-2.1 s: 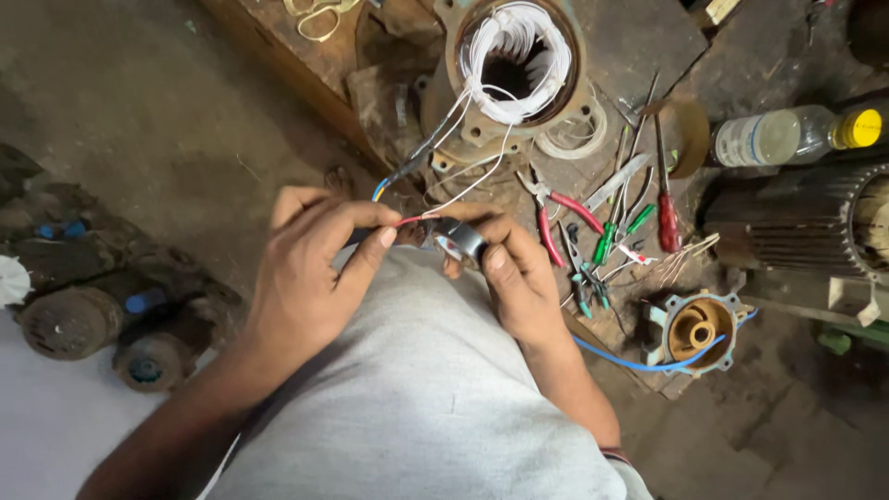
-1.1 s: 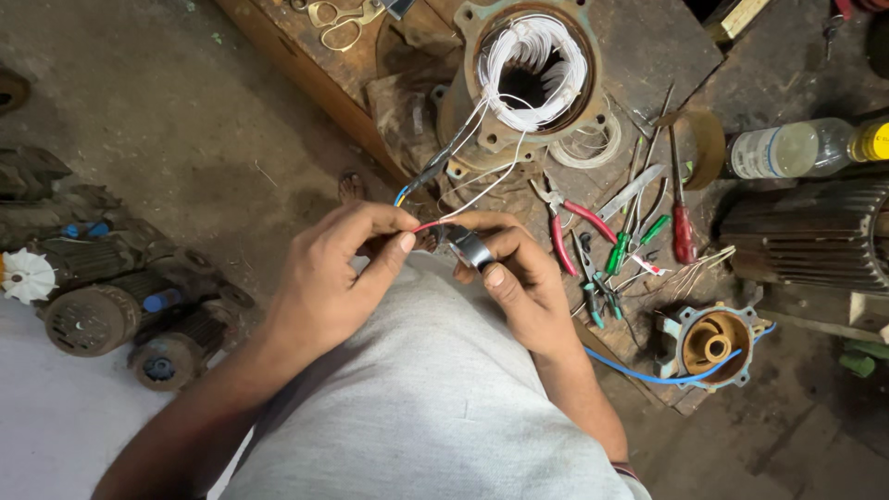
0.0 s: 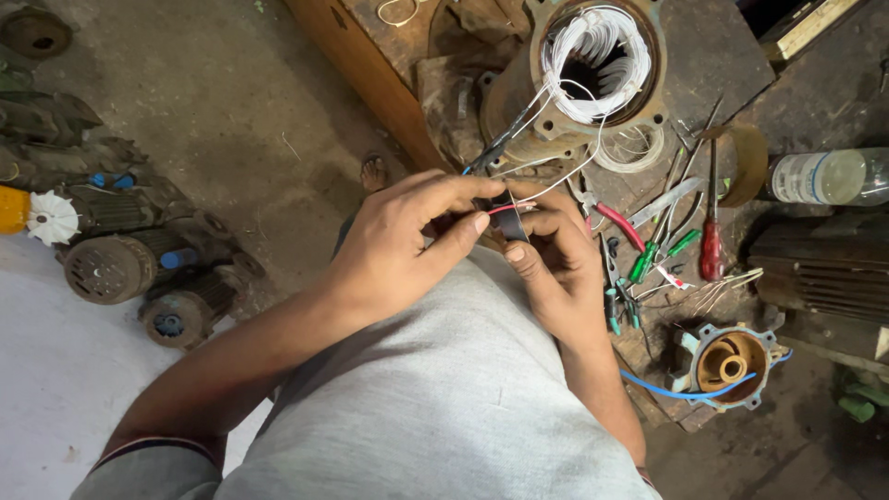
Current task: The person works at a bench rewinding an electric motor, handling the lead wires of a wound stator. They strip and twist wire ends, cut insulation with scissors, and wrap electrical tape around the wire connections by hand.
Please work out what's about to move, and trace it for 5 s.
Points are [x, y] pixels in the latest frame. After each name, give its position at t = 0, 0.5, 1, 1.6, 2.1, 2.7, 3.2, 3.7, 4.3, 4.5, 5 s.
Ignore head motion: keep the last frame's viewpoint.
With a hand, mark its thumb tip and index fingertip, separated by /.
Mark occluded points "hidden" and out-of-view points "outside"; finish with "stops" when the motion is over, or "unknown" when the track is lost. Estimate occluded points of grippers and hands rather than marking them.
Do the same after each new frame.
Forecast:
black electrical tape roll: [507, 225] [526, 226] [508, 183] [512, 243] [519, 217] [487, 174] [480, 150] [497, 214] [464, 151] [485, 172] [469, 141]
stator lead wires with cable: [503, 207] [492, 211] [491, 199] [495, 237] [488, 229] [486, 196] [483, 184] [478, 187] [472, 178] [469, 181] [477, 170]
left hand: [485, 222]/[496, 184] [487, 228]/[490, 207] [485, 208]/[469, 201] [482, 244]/[480, 227] [484, 241]/[474, 215] [478, 207]/[455, 190] [476, 188]/[446, 189] [457, 188]/[446, 176] [462, 172]/[439, 173] [458, 184]/[439, 173] [469, 160]/[445, 169]
right hand: [506, 249]/[509, 234] [546, 285]/[543, 239] [499, 225]/[519, 198] [511, 255]/[528, 241] [537, 294]/[562, 235] [487, 221]/[512, 214] [542, 229]/[555, 210] [512, 220]/[529, 212] [486, 204]/[503, 194] [493, 207]/[503, 196] [518, 199]/[533, 191]

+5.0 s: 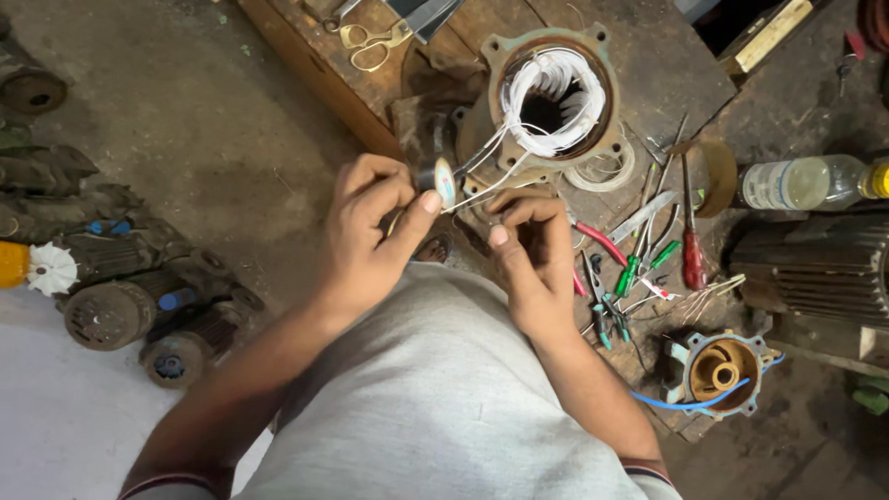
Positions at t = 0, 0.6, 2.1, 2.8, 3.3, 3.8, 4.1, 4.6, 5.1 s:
black electrical tape roll: [436, 183] [458, 201] [462, 207] [468, 233] [472, 248] [534, 242] [541, 228] [549, 193] hidden
stator lead wires with cable: [446, 210] [454, 229] [471, 220] [466, 220] [475, 232] [454, 221] [448, 220] [448, 177] [448, 177]
brass-handled scissors: [399, 32] [399, 32] [399, 32] [399, 32] [399, 32] [399, 32] [399, 32] [425, 20] [422, 55]
left hand: [437, 201]/[416, 210] [443, 228]/[420, 215] [446, 229]/[435, 214] [460, 216]/[442, 212] [469, 226]/[462, 226] [451, 237]/[434, 222] [441, 236]/[433, 221] [430, 60]/[420, 2] [455, 74]/[445, 63]
right hand: [489, 232]/[503, 224] [502, 250]/[510, 219] [518, 232]/[522, 223] [460, 243]/[468, 205] [477, 257]/[472, 243] [527, 249]/[538, 223] [532, 231]/[547, 203] [472, 239]/[476, 235] [374, 118]/[392, 104]

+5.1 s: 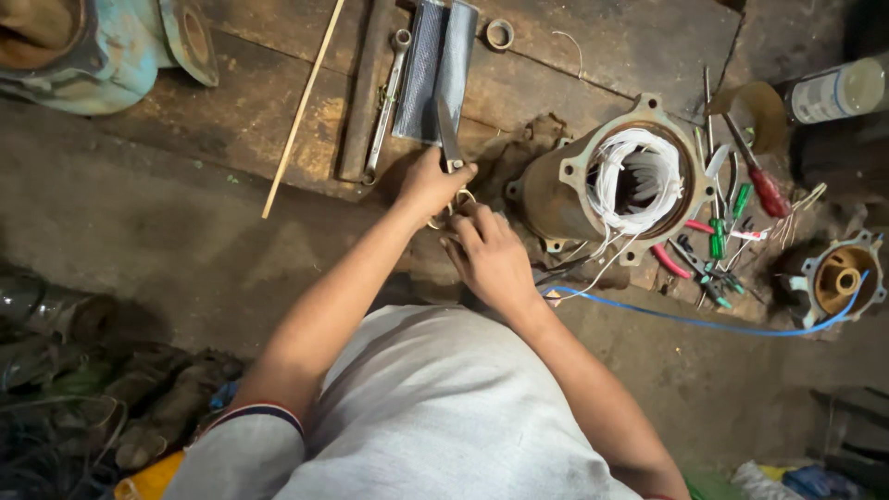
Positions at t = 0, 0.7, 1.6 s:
brass-handled scissors: [453, 164] [471, 230] [462, 191]
dark rubber insulation sheet: [436, 72] [461, 83] [455, 101]
left hand: [483, 157]/[462, 146] [476, 109]/[467, 102] [465, 133]/[463, 106]
right hand: [445, 244]/[456, 226] [451, 279]/[455, 281] [455, 201]/[442, 241]

